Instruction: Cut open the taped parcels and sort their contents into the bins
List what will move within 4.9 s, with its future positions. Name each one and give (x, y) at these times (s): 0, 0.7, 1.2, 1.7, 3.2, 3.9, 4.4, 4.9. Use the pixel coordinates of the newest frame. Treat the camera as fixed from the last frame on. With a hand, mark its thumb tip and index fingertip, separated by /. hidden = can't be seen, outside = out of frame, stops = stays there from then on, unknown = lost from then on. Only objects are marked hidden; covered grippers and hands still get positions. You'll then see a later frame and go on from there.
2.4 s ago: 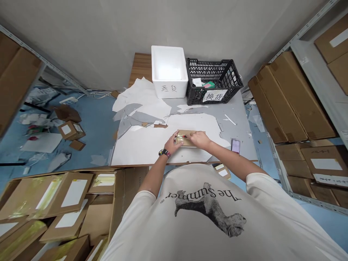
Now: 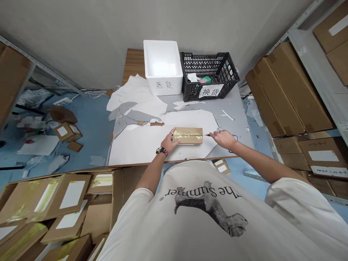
red and black utility knife: (213, 135) (224, 139) (207, 136) (209, 140) (197, 127) (161, 142) (165, 142) (163, 136)
left hand: (179, 140)/(174, 128) (179, 141)/(174, 129) (185, 134)/(184, 127) (185, 131)/(185, 127) (191, 133)/(190, 131) (159, 138)/(162, 140) (162, 148)/(164, 140) (160, 142)/(163, 135)
right hand: (217, 137)/(213, 136) (228, 140)/(224, 140) (212, 140)/(209, 135) (211, 143)/(207, 138) (197, 134)/(196, 125) (182, 135)/(180, 129) (185, 133)/(182, 129) (186, 134)/(182, 129)

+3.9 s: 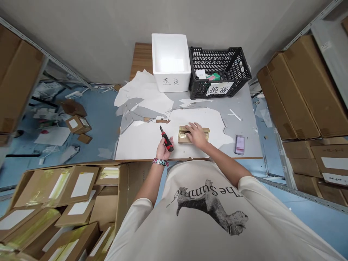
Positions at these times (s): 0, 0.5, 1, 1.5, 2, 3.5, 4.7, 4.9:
red and black utility knife: (166, 140) (170, 140) (168, 134) (170, 132) (214, 134) (218, 141) (216, 136) (216, 136)
left hand: (165, 135)/(168, 137) (167, 146)/(169, 138) (165, 139)/(168, 133) (166, 133)/(169, 132) (197, 143)/(201, 138) (200, 139)/(198, 133) stops
right hand: (187, 134)/(185, 127) (191, 131)/(188, 127) (191, 133)/(188, 128) (190, 136)/(187, 131) (214, 134)/(213, 131) (221, 146)/(215, 143) (220, 138)/(216, 138) (220, 138)/(217, 139)

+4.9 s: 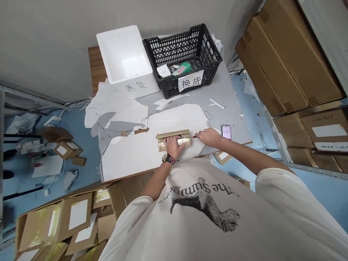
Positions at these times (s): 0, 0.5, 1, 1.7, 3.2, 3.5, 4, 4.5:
red and black utility knife: (197, 136) (201, 136) (202, 137) (202, 138) (198, 138) (199, 140) (205, 142) (167, 151)
left hand: (186, 142)/(180, 139) (186, 141)/(181, 138) (186, 141)/(181, 136) (187, 146)/(189, 139) (187, 146)/(187, 139) (188, 145)/(187, 139) (188, 144)/(188, 137) (165, 144)/(168, 141)
right hand: (202, 137)/(199, 138) (206, 139)/(201, 136) (206, 139)/(201, 137) (207, 141)/(202, 139) (202, 140)/(199, 141) (202, 144)/(200, 145) (209, 147)/(203, 142) (173, 151)/(164, 144)

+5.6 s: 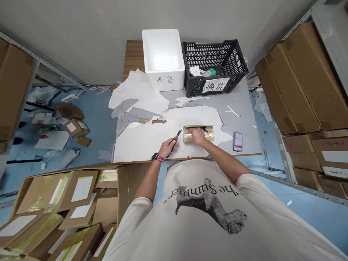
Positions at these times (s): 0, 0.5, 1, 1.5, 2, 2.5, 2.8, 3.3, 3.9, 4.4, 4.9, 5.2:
small taped cardboard parcel: (198, 134) (198, 135) (198, 134) (198, 135) (197, 135) (197, 135) (198, 135) (199, 138) (197, 141) (199, 144) (198, 138) (199, 137)
red and black utility knife: (176, 138) (174, 138) (178, 138) (179, 138) (180, 140) (180, 140) (179, 140) (179, 139) (179, 144) (180, 154) (180, 145) (183, 148)
left hand: (177, 140)/(178, 140) (175, 138)/(176, 139) (178, 137)/(175, 143) (178, 139)/(175, 141) (180, 140)/(178, 143) (178, 141)/(176, 144) (177, 141)/(177, 144) (178, 141)/(178, 145) (178, 145)/(176, 150) (183, 154)/(178, 160) (182, 146)/(179, 152) (184, 147)/(182, 153)
right hand: (188, 140)/(189, 134) (189, 138)/(189, 136) (190, 138)/(191, 137) (191, 139)/(192, 139) (190, 138)/(192, 138) (191, 139)/(192, 138) (188, 140)/(191, 136) (188, 141)/(189, 139) (188, 146)/(192, 146) (192, 152)/(193, 152) (191, 143)/(192, 145) (190, 140)/(191, 142)

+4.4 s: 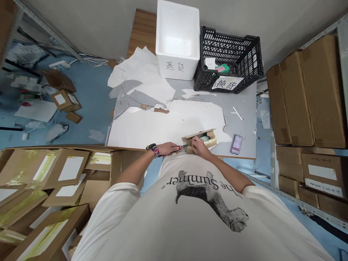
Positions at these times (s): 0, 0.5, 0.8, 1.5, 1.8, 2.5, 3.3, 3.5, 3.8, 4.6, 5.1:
small taped cardboard parcel: (200, 141) (201, 136) (201, 134) (200, 131) (199, 131) (198, 131) (200, 127) (201, 125) (203, 119) (203, 124) (203, 123)
red and black utility knife: (179, 148) (179, 139) (182, 142) (170, 127) (169, 127) (161, 132) (161, 132) (161, 132) (161, 132) (159, 129) (209, 124)
left hand: (183, 149)/(176, 153) (183, 141)/(178, 146) (185, 142)/(181, 147) (169, 131)/(172, 130) (169, 132)/(169, 125) (190, 128)/(185, 121) (192, 127)/(186, 123) (194, 125)/(189, 118) (195, 128)/(187, 116) (161, 125)/(160, 126) (191, 125)/(188, 114)
right hand: (191, 148)/(193, 148) (191, 139)/(193, 141) (192, 136)/(192, 138) (198, 138)/(195, 126) (213, 134)/(222, 125) (211, 132)/(212, 129) (211, 131)/(211, 130) (206, 133)/(209, 126) (208, 130)/(215, 124) (218, 128)/(217, 124) (206, 120)/(206, 117)

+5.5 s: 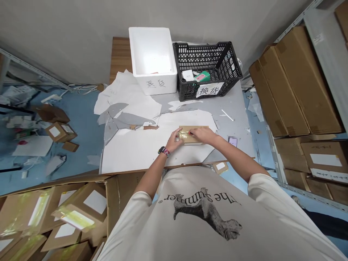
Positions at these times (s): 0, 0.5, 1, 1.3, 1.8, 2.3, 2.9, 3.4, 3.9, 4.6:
red and black utility knife: (192, 133) (189, 133) (198, 133) (196, 132) (191, 133) (210, 135) (217, 134) (220, 134) (221, 134) (214, 136)
left hand: (183, 140)/(182, 128) (183, 142)/(182, 131) (183, 142)/(181, 131) (183, 142)/(181, 131) (183, 142)/(181, 131) (183, 142)/(181, 131) (184, 142)/(182, 131) (184, 142)/(183, 131) (183, 142)/(182, 131) (200, 144)/(200, 134)
right hand: (193, 135)/(191, 135) (193, 135)/(190, 136) (203, 135)/(201, 136) (200, 135)/(198, 135) (196, 137)/(192, 136) (215, 137)/(212, 138) (223, 137)/(217, 137) (223, 137)/(217, 135) (230, 138)/(223, 134) (217, 139)/(213, 136)

